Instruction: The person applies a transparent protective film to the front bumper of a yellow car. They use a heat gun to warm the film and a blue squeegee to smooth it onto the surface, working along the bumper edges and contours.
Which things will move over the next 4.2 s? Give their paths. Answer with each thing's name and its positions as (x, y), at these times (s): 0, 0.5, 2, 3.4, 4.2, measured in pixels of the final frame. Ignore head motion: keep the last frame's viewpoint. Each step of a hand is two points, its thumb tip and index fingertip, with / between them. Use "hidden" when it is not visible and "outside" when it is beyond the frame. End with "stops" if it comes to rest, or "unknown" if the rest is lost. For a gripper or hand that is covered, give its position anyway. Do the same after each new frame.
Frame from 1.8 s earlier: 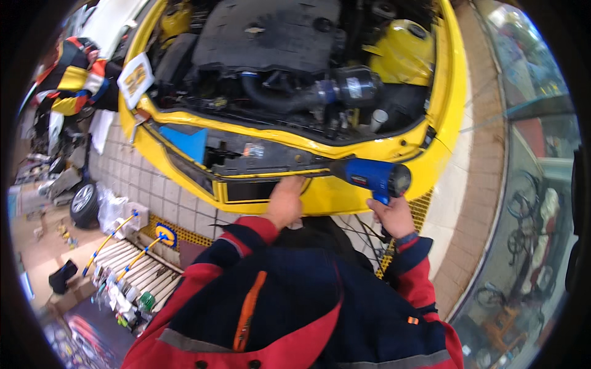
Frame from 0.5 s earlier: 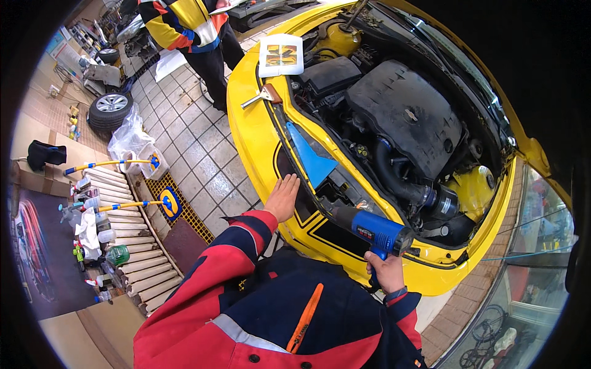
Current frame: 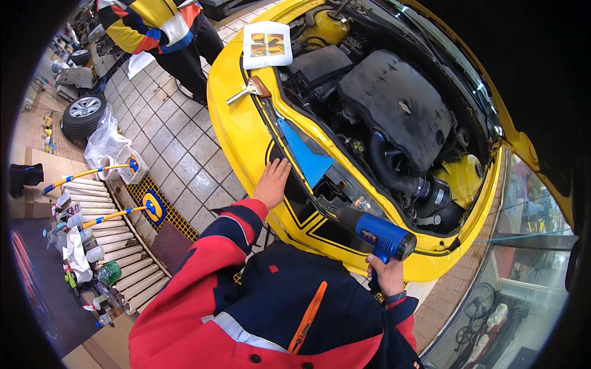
blue heat gun: (380, 232) (381, 245) (317, 272) (284, 216) (304, 257)
left hand: (280, 183)/(288, 164) (273, 171)/(283, 157) (252, 223)/(250, 220) (252, 156)/(260, 141) (295, 130)/(298, 128)
right hand: (369, 257)/(373, 256) (366, 265)/(368, 266) (296, 285)/(298, 287) (270, 239)/(282, 231) (281, 270)/(293, 265)

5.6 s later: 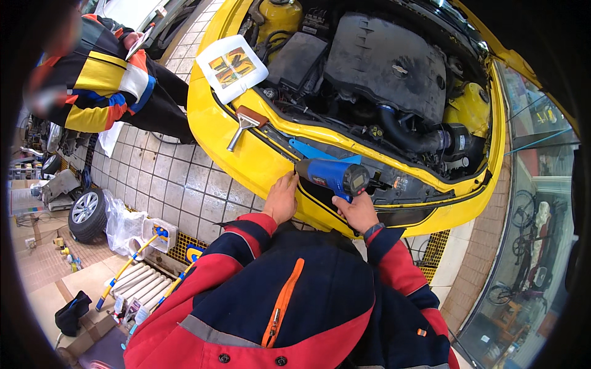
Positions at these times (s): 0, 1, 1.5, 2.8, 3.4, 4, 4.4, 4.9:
blue heat gun: (333, 175) (387, 202) (399, 218) (397, 284) (397, 307) (408, 302) (428, 289) (445, 288)
blue triangular squeegee: (314, 152) (314, 152) (314, 152) (349, 186) (359, 243) (390, 168) (393, 172) (393, 175)
left hand: (292, 199)/(296, 176) (289, 172)/(295, 165) (273, 161)/(283, 154) (317, 189)/(320, 180) (341, 249)/(341, 244) (376, 164)/(372, 154) (378, 172)/(378, 163) (439, 213)/(442, 211)
right hand: (334, 200)/(337, 192) (378, 223)/(376, 225) (386, 236)/(384, 236) (380, 293)/(378, 293) (384, 315)/(382, 315) (394, 310)/(394, 309) (416, 298)/(412, 299) (436, 299)/(436, 298)

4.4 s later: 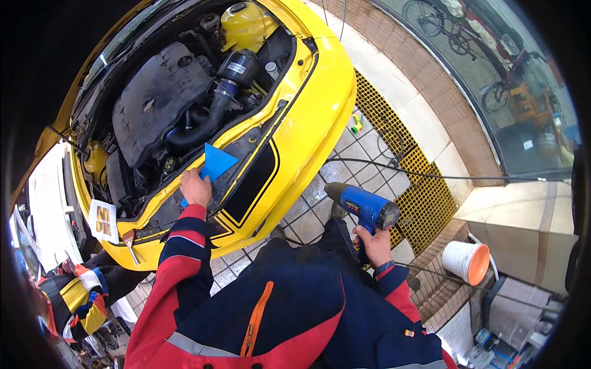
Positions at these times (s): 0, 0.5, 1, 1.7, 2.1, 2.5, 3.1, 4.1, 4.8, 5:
blue heat gun: (364, 205) (394, 178) (396, 183) (396, 172) (391, 161) (385, 164) (400, 174) (396, 181) stops
transparent plastic film: hidden hidden hidden (285, 131) (278, 149) (279, 146) (268, 153) (264, 155) stops
left hand: (209, 177)/(202, 172) (294, 132)/(297, 126) (314, 161)/(313, 161) (307, 159)/(306, 150) (293, 168)/(293, 170) (290, 163)/(283, 165) (269, 168)/(263, 171) (257, 170)/(252, 172) (253, 167)/(248, 170) (251, 167)/(247, 170)
right hand: (357, 227)/(356, 230) (394, 199)/(394, 197) (396, 205)/(397, 207) (403, 194)/(403, 197) (400, 182)/(401, 186) (392, 188)/(395, 191) (399, 196)/(399, 202) (395, 203)/(398, 208) stops

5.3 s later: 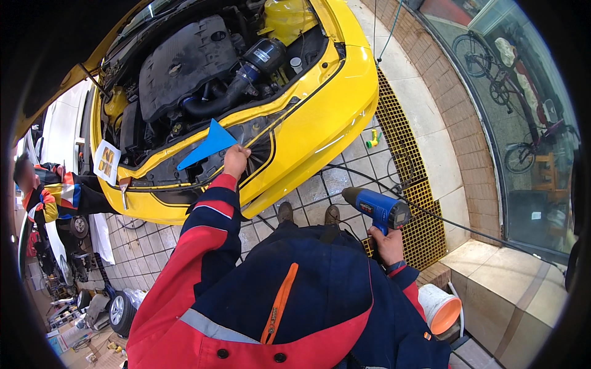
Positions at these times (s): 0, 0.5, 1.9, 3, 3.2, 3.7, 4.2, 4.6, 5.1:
blue heat gun: (379, 207) (378, 207) (392, 204) (344, 187) (345, 188) (347, 190) stops
transparent plastic film: (261, 142) (260, 141) (271, 150) (276, 145) (275, 145) (270, 150) (272, 149) (272, 149) (267, 150)
left hand: (248, 150)/(244, 153) (246, 147)/(245, 152) (270, 181)/(277, 181) (264, 186)/(270, 188) (267, 182)/(271, 182) (265, 181)/(266, 181) (266, 181)/(267, 182) (266, 181)/(266, 182) (259, 177)/(259, 179)
right hand: (371, 228)/(371, 232) (370, 227)/(370, 233) (391, 221)/(393, 220) (348, 209)/(353, 205) (350, 211)/(354, 204) (353, 213)/(355, 208) stops

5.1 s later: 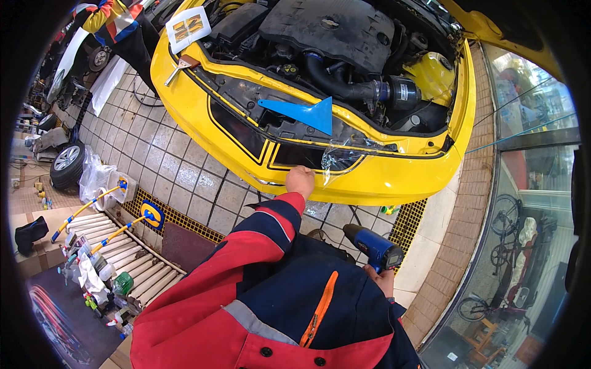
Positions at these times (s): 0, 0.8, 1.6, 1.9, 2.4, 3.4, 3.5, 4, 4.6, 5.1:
blue heat gun: (374, 246) (373, 244) (376, 261) (368, 262) (362, 265) (355, 269) (355, 269) (354, 270) (358, 266) (359, 264)
left hand: (311, 172)/(309, 173) (310, 167)/(309, 166) (277, 163)/(275, 159) (277, 159)/(276, 155) (282, 149)/(280, 142) (294, 131)/(291, 134) (294, 133)/(292, 133) (298, 133)/(298, 129) (300, 126)/(309, 124) (290, 144)/(295, 136)
right hand: (366, 265)/(370, 262) (365, 263)/(368, 263) (364, 275)/(363, 278) (355, 274)/(354, 277) (347, 276)/(349, 277) (341, 279)/(341, 282) (340, 279)/(341, 282) (340, 279)/(339, 283) (343, 276)/(342, 280) (343, 274)/(345, 276)

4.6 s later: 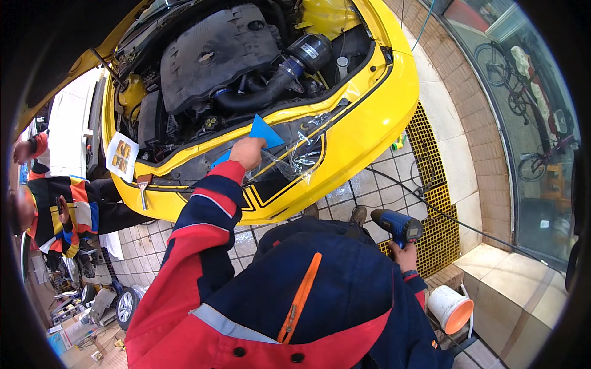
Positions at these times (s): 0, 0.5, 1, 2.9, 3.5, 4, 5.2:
blue heat gun: (397, 224) (398, 220) (399, 224) (404, 235) (403, 233) (403, 227) (436, 158)
left hand: (257, 155)/(263, 146) (264, 175)/(262, 165) (265, 163)/(265, 155) (283, 133)/(291, 128) (286, 128)/(294, 122) (295, 120)/(304, 116) (318, 156)/(316, 163)
right hand: (390, 242)/(393, 245) (390, 240)/(394, 239) (391, 243)/(396, 242) (395, 251)/(396, 254) (393, 249)/(396, 253) (394, 244)/(398, 244) (440, 170)/(442, 172)

